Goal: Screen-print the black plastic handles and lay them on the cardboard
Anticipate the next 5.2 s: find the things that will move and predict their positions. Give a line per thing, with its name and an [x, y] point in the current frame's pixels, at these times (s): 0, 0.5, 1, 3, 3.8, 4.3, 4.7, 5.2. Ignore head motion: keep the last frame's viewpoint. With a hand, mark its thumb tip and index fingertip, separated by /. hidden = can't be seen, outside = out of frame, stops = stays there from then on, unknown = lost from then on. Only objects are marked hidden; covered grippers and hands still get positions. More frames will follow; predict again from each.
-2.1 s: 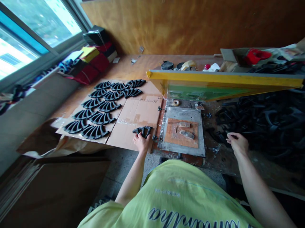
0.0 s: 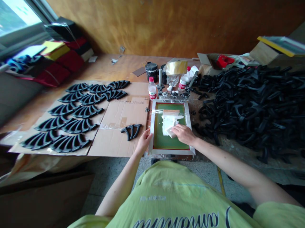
yellow-edged screen-printing frame: [171, 127] [171, 127] [183, 104] [174, 126] [171, 127] [174, 127] [184, 84] [187, 89]
small ink squeegee: [173, 132] [173, 130] [175, 90] [175, 90] [171, 126] [172, 107] stops
black plastic handle: hidden hidden hidden hidden hidden hidden [174, 127] [146, 139]
left hand: [154, 133]/[152, 129] [154, 133]/[151, 129] [137, 95]/[150, 99] [148, 125]/[151, 124] [153, 135]/[151, 130] [149, 127]/[150, 126] [138, 86]/[148, 88] [145, 136]/[149, 141]
right hand: [176, 131]/[172, 133] [172, 131]/[170, 131] [193, 111]/[194, 112] [193, 118]/[190, 114] [176, 128]/[174, 130] [178, 105]/[178, 97] [178, 127]/[181, 127] [177, 135]/[176, 137]

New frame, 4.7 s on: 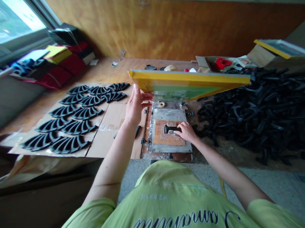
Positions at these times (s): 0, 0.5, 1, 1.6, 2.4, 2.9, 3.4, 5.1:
yellow-edged screen-printing frame: [181, 86] [185, 91] [185, 91] [185, 91] [185, 91] [185, 91] [173, 122] [176, 112]
black plastic handle: [138, 130] [138, 130] [138, 130] [134, 129] [118, 104] stops
black plastic handle: [131, 132] [131, 132] [131, 132] [130, 130] [114, 105] [116, 106] stops
black plastic handle: [126, 134] [126, 134] [126, 134] [125, 131] [109, 104] [112, 106] stops
black plastic handle: [116, 136] [116, 136] [116, 136] [115, 133] [102, 104] [108, 107] stops
black plastic handle: [172, 129] [143, 140] [116, 140] [114, 138] [99, 107] [103, 108] stops
black plastic handle: hidden hidden [198, 124] [169, 129] [168, 129] hidden hidden [172, 130]
left hand: [135, 87]/[146, 90] [143, 138]/[148, 143] [121, 137]/[121, 146] [137, 137]/[131, 135] [117, 112]/[114, 108] [132, 107]/[132, 106] [142, 116]/[148, 119] [140, 103]/[147, 105]
right hand: [177, 128]/[179, 128] [175, 137]/[174, 139] [194, 126]/[196, 124] [172, 129]/[167, 128] [171, 130]/[168, 127] [165, 137]/[162, 128] [193, 115]/[190, 112] [187, 115]/[189, 115]

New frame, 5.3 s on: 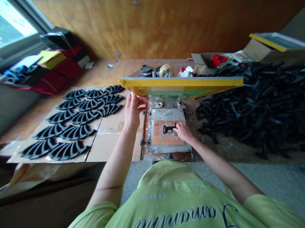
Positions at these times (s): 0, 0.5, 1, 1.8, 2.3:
yellow-edged screen-printing frame: [176, 88] [172, 86] [172, 86] [168, 128] hidden
small ink squeegee: [166, 100] [166, 100] [166, 100] [166, 100] [169, 134]
black plastic handle: [170, 129] [136, 136] [132, 142] stops
left hand: [133, 94]/[140, 95] [140, 133]/[141, 140] [136, 126]/[137, 131] [149, 137]/[145, 131] unknown
right hand: [174, 129]/[176, 129] [196, 127]/[190, 125] [177, 130]/[176, 126] [172, 116]/[171, 107] [174, 133]/[172, 135]

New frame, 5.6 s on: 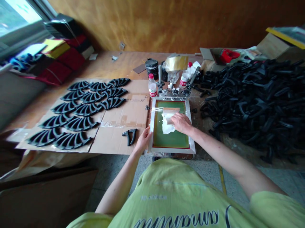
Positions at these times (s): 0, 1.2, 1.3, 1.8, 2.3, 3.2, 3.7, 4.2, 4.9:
yellow-edged screen-printing frame: [172, 125] [185, 87] [185, 78] [178, 83] [178, 83] [172, 125] [171, 125] [175, 115] [191, 80]
small ink squeegee: [171, 120] hidden hidden hidden hidden [173, 109] [173, 132] [173, 127] hidden
black plastic handle: hidden [174, 126] [174, 126] [147, 134] [123, 138] stops
black plastic handle: hidden hidden hidden hidden [213, 128] hidden hidden hidden [173, 126]
left hand: [152, 132]/[151, 128] [135, 86]/[147, 88] [135, 84]/[146, 84] [148, 132]/[151, 136] [129, 134]/[127, 139] [150, 129]/[150, 126] [152, 132]/[151, 128] unknown
right hand: [173, 123]/[172, 123] [181, 121]/[186, 121] [179, 126]/[183, 125] [181, 135]/[180, 134] [211, 131]/[213, 129] [190, 109]/[189, 103] [176, 130]/[174, 132] [173, 129]/[170, 128] [176, 126]/[179, 126]

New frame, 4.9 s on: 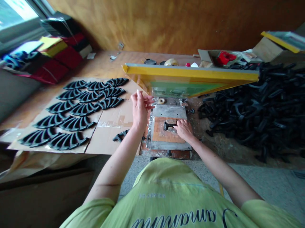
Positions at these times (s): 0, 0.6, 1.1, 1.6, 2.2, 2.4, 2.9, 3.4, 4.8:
yellow-edged screen-printing frame: [183, 81] [183, 81] [183, 81] [186, 82] [171, 119] [169, 124] [169, 124] [180, 106] [188, 85]
small ink squeegee: hidden hidden hidden hidden [167, 118] [170, 131] [168, 125] [171, 90] hidden
black plastic handle: [170, 126] [122, 141] [115, 141] stops
black plastic handle: hidden hidden [214, 120] [168, 126] hidden hidden hidden [170, 126] [110, 146]
left hand: [138, 92]/[147, 93] [122, 137]/[129, 141] [121, 137]/[120, 142] [131, 80]/[146, 85] unknown
right hand: [174, 127]/[176, 127] [205, 119]/[204, 121] [212, 120]/[215, 115] [173, 129]/[167, 126] [169, 121]/[168, 120] [174, 130]/[171, 132] [170, 128]/[167, 126] unknown

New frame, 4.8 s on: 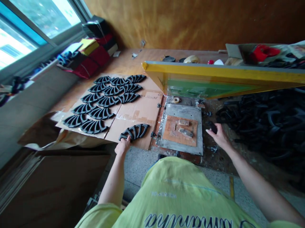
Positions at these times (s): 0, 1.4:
black plastic handle: [145, 130] [131, 106]
black plastic handle: [140, 130] [128, 106]
black plastic handle: [135, 131] [120, 102]
black plastic handle: [131, 132] [113, 102]
black plastic handle: [125, 137] [114, 107]
black plastic handle: [213, 127] [180, 127]
left hand: [130, 135]/[127, 139] [132, 113]/[129, 107]
right hand: [209, 129]/[210, 125] [181, 128]/[178, 122]

